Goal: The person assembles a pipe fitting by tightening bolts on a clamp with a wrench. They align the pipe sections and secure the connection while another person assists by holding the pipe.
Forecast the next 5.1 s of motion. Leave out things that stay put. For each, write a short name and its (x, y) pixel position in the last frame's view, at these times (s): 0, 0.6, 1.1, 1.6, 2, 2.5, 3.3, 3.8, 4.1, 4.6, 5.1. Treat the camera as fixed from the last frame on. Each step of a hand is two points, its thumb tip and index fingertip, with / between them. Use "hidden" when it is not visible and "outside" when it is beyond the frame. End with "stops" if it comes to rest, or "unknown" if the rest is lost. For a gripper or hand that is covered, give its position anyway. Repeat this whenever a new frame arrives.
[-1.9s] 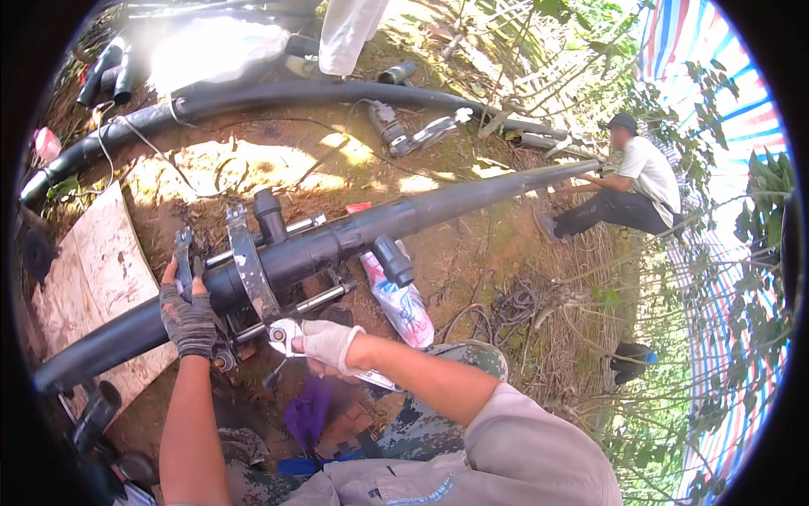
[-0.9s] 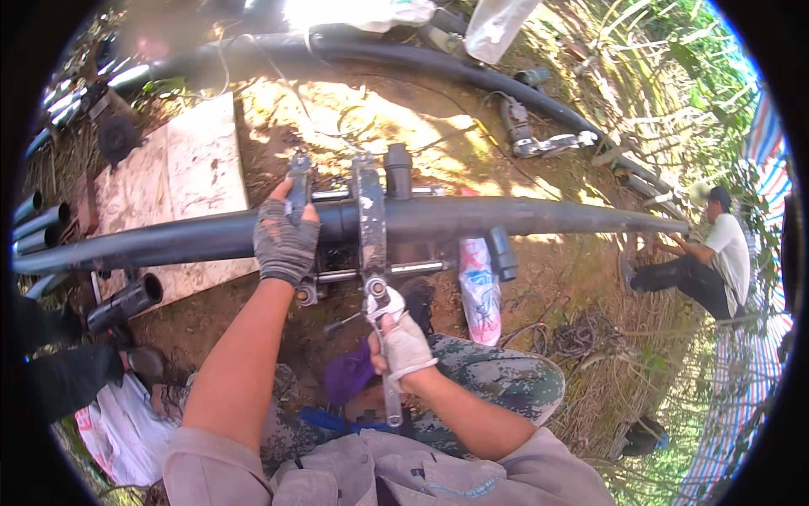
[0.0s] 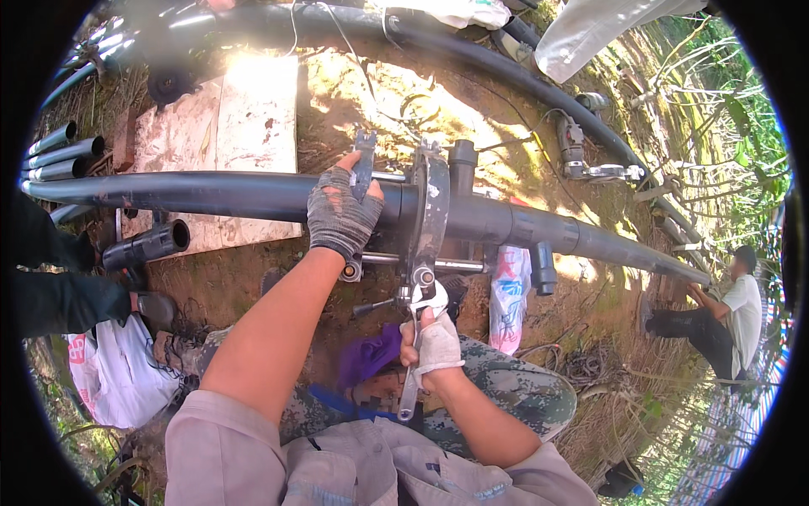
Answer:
silver adjustable wrench: (417, 350) (463, 316) (396, 336) (461, 320) (453, 323) (444, 322) (437, 321) stops
left hand: (371, 185)/(355, 154) (372, 182)/(355, 151) (373, 182)/(356, 153) (373, 185)/(356, 155) (375, 186)/(357, 156) (356, 181)/(345, 154) (348, 182)/(340, 152) stops
right hand: (430, 307)/(416, 318) (439, 289)/(433, 296) (421, 294)/(398, 313) (445, 292)/(439, 303) (439, 293)/(432, 300) (420, 288)/(414, 293) stops

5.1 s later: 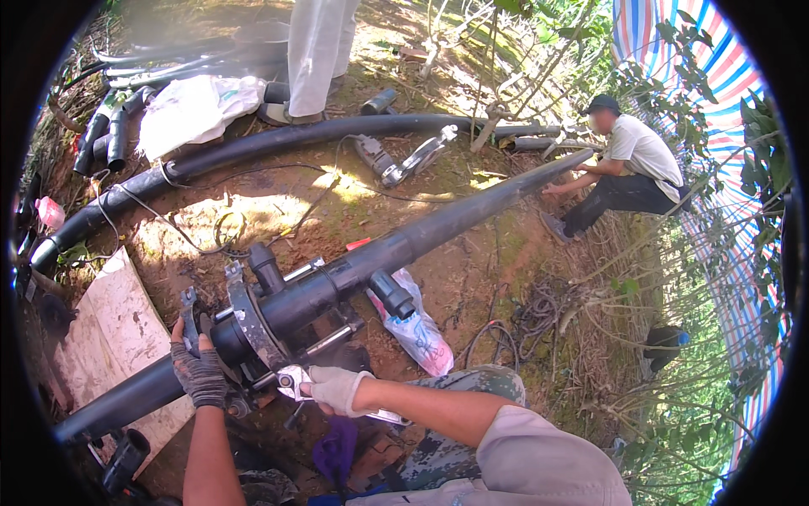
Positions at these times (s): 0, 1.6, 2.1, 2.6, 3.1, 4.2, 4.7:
silver adjustable wrench: (338, 400) hidden hidden (346, 384) (338, 395) (355, 392) (443, 244)
left hand: (200, 339)/(181, 319) (221, 323)/(203, 312) (218, 323)/(202, 313) (217, 322)/(196, 309) (201, 334)/(182, 316) stops

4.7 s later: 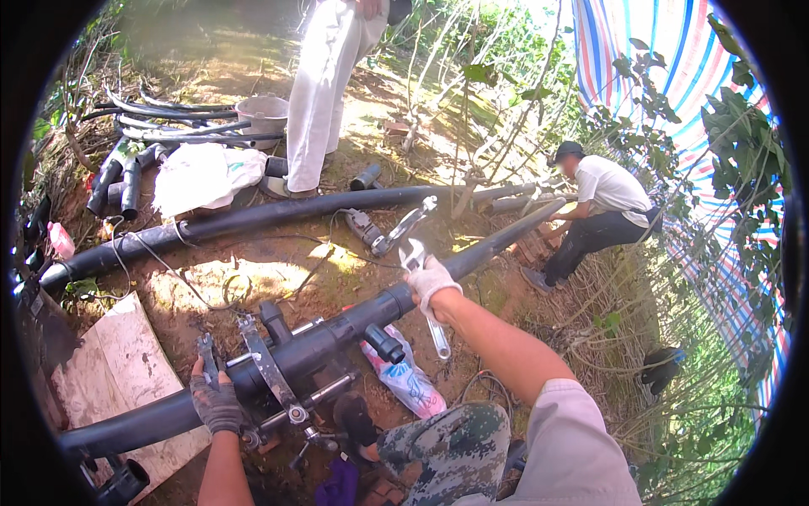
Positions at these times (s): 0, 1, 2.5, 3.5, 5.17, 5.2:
silver adjustable wrench: (426, 299) (483, 226) (390, 366) (372, 381) stops
right hand: (405, 276)/(410, 266) (463, 211)/(477, 192) (381, 370)/(382, 325) (368, 390)/(362, 351) (366, 394)/(358, 359) (365, 394)/(358, 358)

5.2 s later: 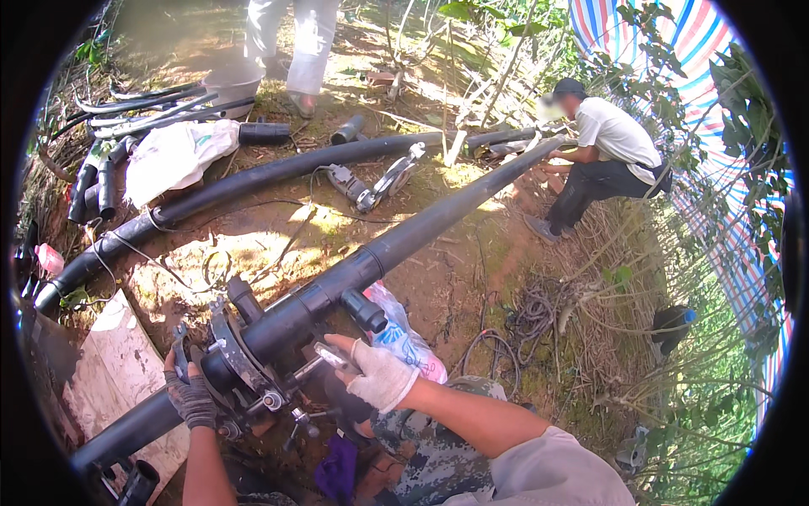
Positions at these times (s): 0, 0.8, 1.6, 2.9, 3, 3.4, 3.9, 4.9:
silver adjustable wrench: (345, 363) (343, 367) (346, 368) (362, 363) (367, 358) (368, 352) (381, 303) (400, 314)
right hand: (341, 376)/(331, 335) (340, 376)/(329, 340) (340, 376)/(329, 339) (354, 380)/(342, 344) (358, 373)/(347, 336) (358, 369)/(350, 343) (367, 309)/(374, 305) (374, 284)/(377, 291)

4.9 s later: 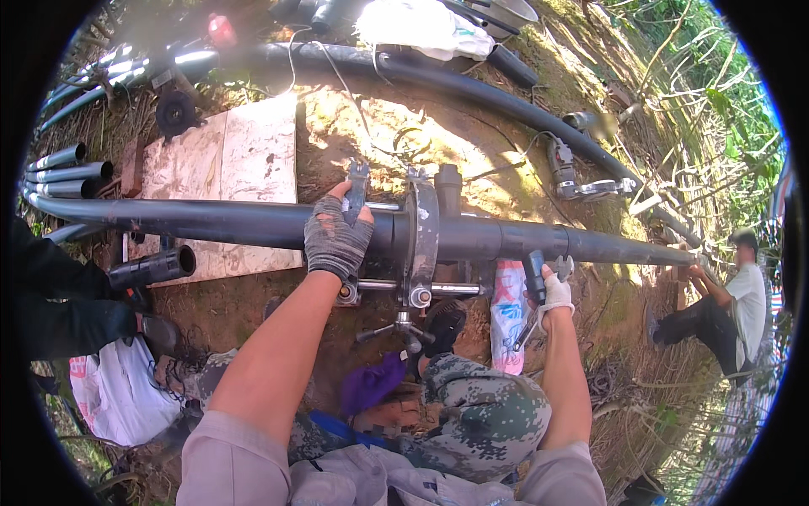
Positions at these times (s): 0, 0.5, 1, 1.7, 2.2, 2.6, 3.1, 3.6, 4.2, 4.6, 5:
silver adjustable wrench: (544, 304) (548, 302) (541, 300) (544, 307) (543, 308) (543, 309) (540, 310) (546, 301) (460, 330) (468, 326) (476, 321)
left hand: (363, 211)/(345, 187) (368, 209)/(349, 184) (353, 206)/(340, 181) (365, 210)/(348, 183) (363, 209)/(346, 182) (365, 209)/(348, 183) (363, 210)/(345, 184) (385, 250)/(390, 206) (379, 249)/(382, 201) stops
right hand: (546, 264)/(540, 270) (551, 265)/(544, 269) (539, 265)/(540, 268) (547, 269)/(542, 278) (547, 270)/(542, 276) (547, 271)/(541, 278) (543, 273)/(540, 281) (544, 281)/(550, 294) (451, 337)/(468, 295) unknown

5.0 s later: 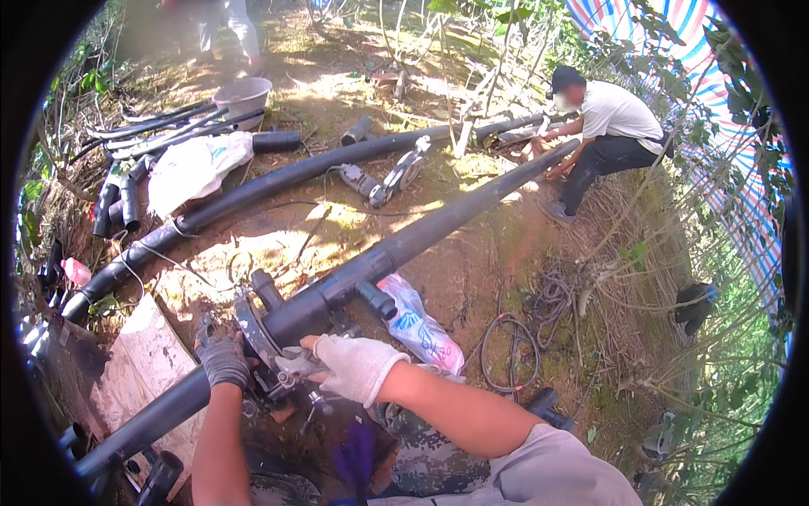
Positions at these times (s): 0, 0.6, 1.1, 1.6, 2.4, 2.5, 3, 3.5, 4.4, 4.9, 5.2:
silver adjustable wrench: (319, 367) (315, 373) (315, 374) (315, 373) (318, 373) (318, 373) (339, 354) (345, 344) (339, 348) (370, 345) (355, 359)
left hand: (258, 364)/(238, 333) (259, 366)/(238, 333) (262, 367)/(238, 333) (260, 366)/(241, 333) (259, 363)/(242, 330) (262, 368)/(241, 334) (262, 359)/(245, 339) (232, 349)/(209, 331) (260, 366)/(245, 341) (217, 344)/(199, 331) (217, 344)/(206, 336)
right hand: (314, 377)/(308, 342) (315, 383)/(310, 351) (315, 385)/(307, 351) (316, 387)/(308, 352) (317, 386)/(313, 353) (320, 384)/(317, 352) (337, 369)/(331, 336) (347, 355)/(345, 338) (337, 357)/(335, 337) (368, 353)/(367, 343) (352, 368)/(355, 363)

